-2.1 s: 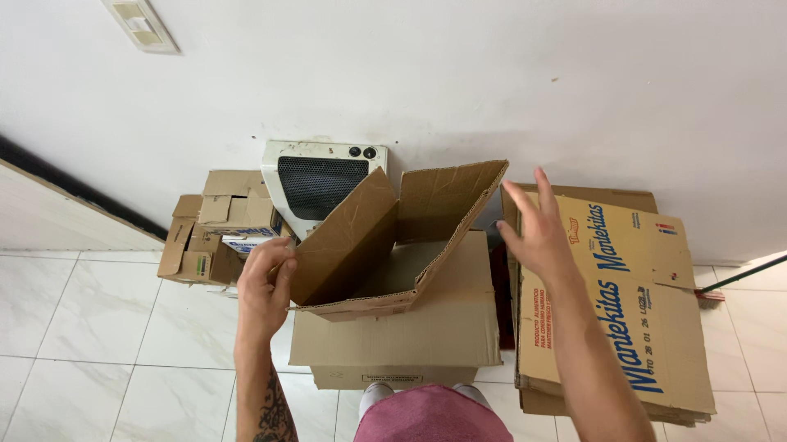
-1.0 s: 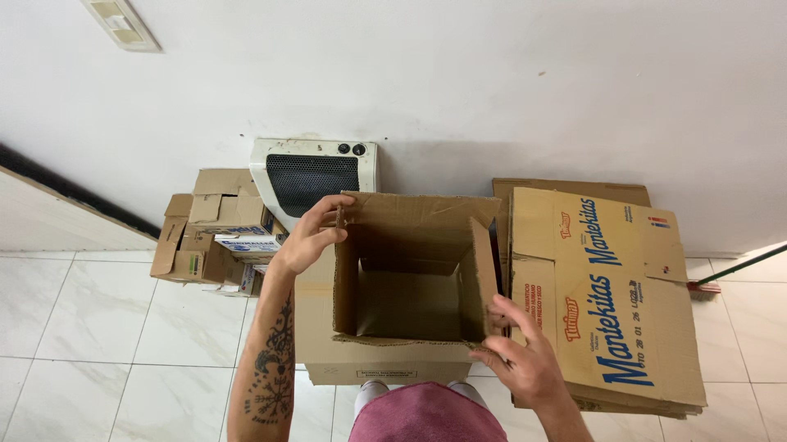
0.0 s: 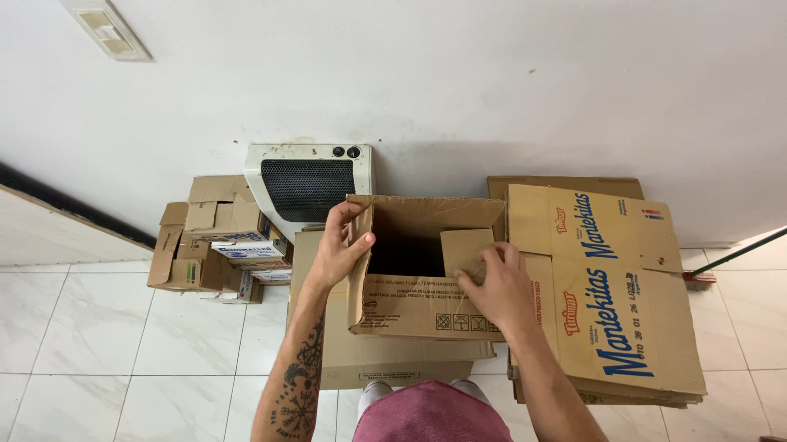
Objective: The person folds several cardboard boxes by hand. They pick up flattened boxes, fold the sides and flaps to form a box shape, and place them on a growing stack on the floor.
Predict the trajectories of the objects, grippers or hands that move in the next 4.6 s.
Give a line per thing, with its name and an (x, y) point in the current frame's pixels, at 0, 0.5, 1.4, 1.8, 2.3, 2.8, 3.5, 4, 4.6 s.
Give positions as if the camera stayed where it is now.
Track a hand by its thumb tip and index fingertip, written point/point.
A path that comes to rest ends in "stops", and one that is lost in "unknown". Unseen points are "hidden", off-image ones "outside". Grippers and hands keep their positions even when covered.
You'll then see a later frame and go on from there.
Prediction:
small brown cardboard box: (424, 268) (423, 270) (430, 281) (431, 284) (433, 285) (426, 290) (429, 305) (423, 250) (417, 277)
left hand: (375, 235)/(362, 211) (390, 254)/(379, 225) (402, 260)/(384, 258) (399, 262)/(394, 258) (449, 269)/(462, 251) (446, 262)/(447, 263) (349, 261)/(360, 281) (344, 257)/(350, 243) (333, 296)/(349, 287)
right hand: (461, 277)/(477, 262) (402, 284)/(442, 241) (492, 249)/(497, 246) (513, 249)/(515, 242) (505, 244)/(510, 237) (464, 264)/(481, 243) (506, 252)/(492, 257) (481, 295)/(501, 249) (462, 337)/(481, 303)

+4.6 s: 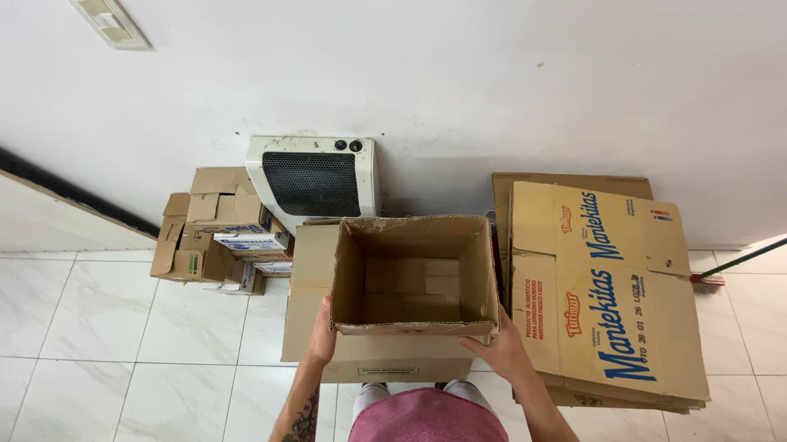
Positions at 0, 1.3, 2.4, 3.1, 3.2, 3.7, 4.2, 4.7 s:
left hand: (330, 294)/(346, 285) (377, 245)/(377, 219) (379, 234)/(383, 248) (385, 270)/(351, 254) (383, 269)/(347, 250) (439, 311)/(426, 292) (442, 310)/(428, 291) (363, 274)/(346, 266)
right hand: (459, 338)/(479, 304) (456, 300)/(462, 274) (447, 267)/(474, 262) (476, 261)/(484, 266) (481, 259)/(483, 265) (481, 262)/(484, 268) (455, 281)/(475, 272) (482, 274)/(486, 274)

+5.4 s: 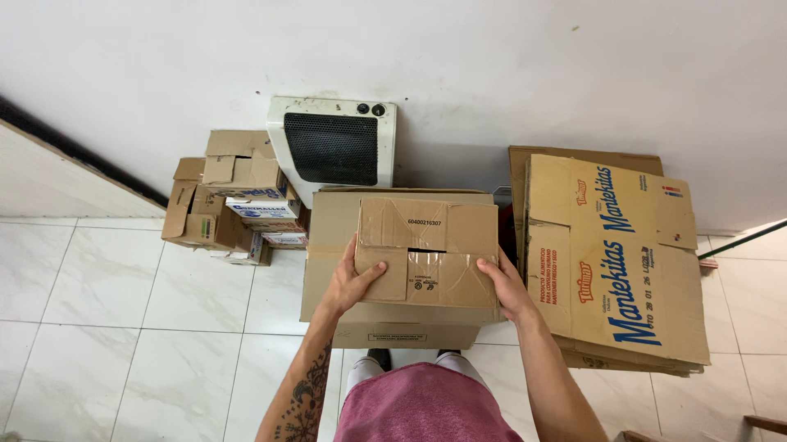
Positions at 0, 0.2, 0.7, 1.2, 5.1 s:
small brown cardboard box: (427, 252) (406, 258) (331, 308) (220, 360) (148, 221)
left hand: (390, 261)/(360, 232) (367, 276)/(335, 241) (321, 347)/(233, 327) (209, 403)/(115, 412) (199, 269)/(202, 225)
right hand: (474, 257)/(486, 239) (454, 263)/(463, 242) (375, 301)/(382, 262) (253, 344)/(265, 294) unknown

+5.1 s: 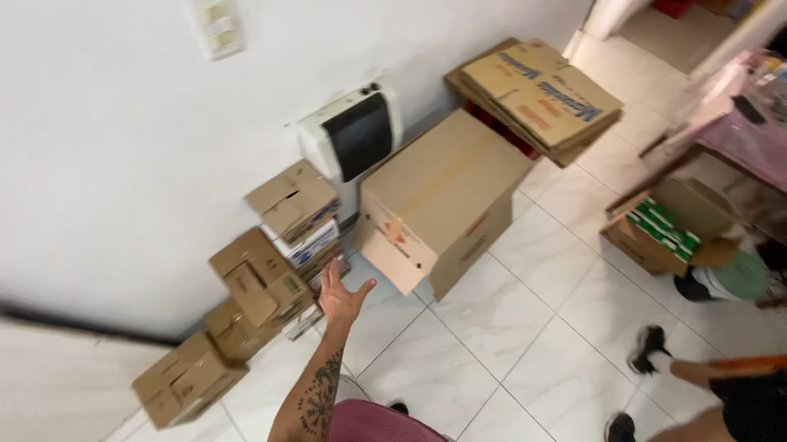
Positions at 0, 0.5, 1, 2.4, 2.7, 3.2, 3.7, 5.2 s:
yellow Mantekitas cardboard box: (539, 93) (539, 93) (539, 93) (574, 80) (579, 80) (533, 102) (511, 131) (481, 107)
left hand: (376, 281)/(336, 261) (480, 221)/(456, 202) (499, 206)/(493, 209) (527, 175)/(518, 180) (502, 169)/(492, 172) (452, 158)/(435, 149) (452, 173)/(439, 160) (422, 102)/(409, 93)

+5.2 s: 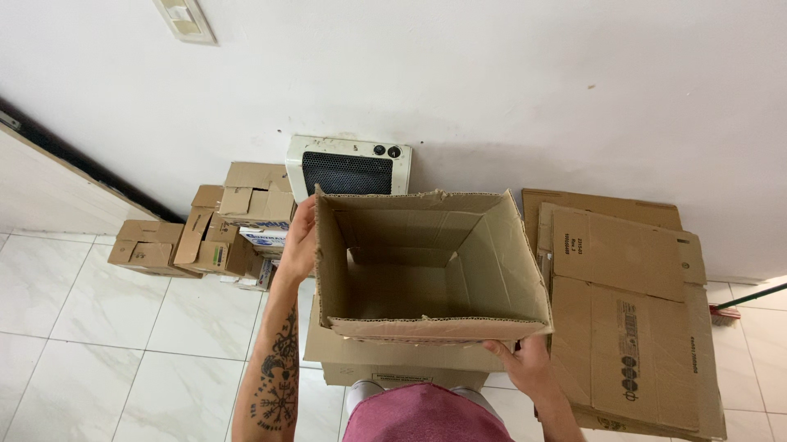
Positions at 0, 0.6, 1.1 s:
left hand: (325, 216)/(329, 196) (334, 229)/(354, 215) (326, 227)/(357, 185)
right hand: (488, 339)/(499, 313) (502, 338)/(518, 317) (515, 366)/(523, 370)

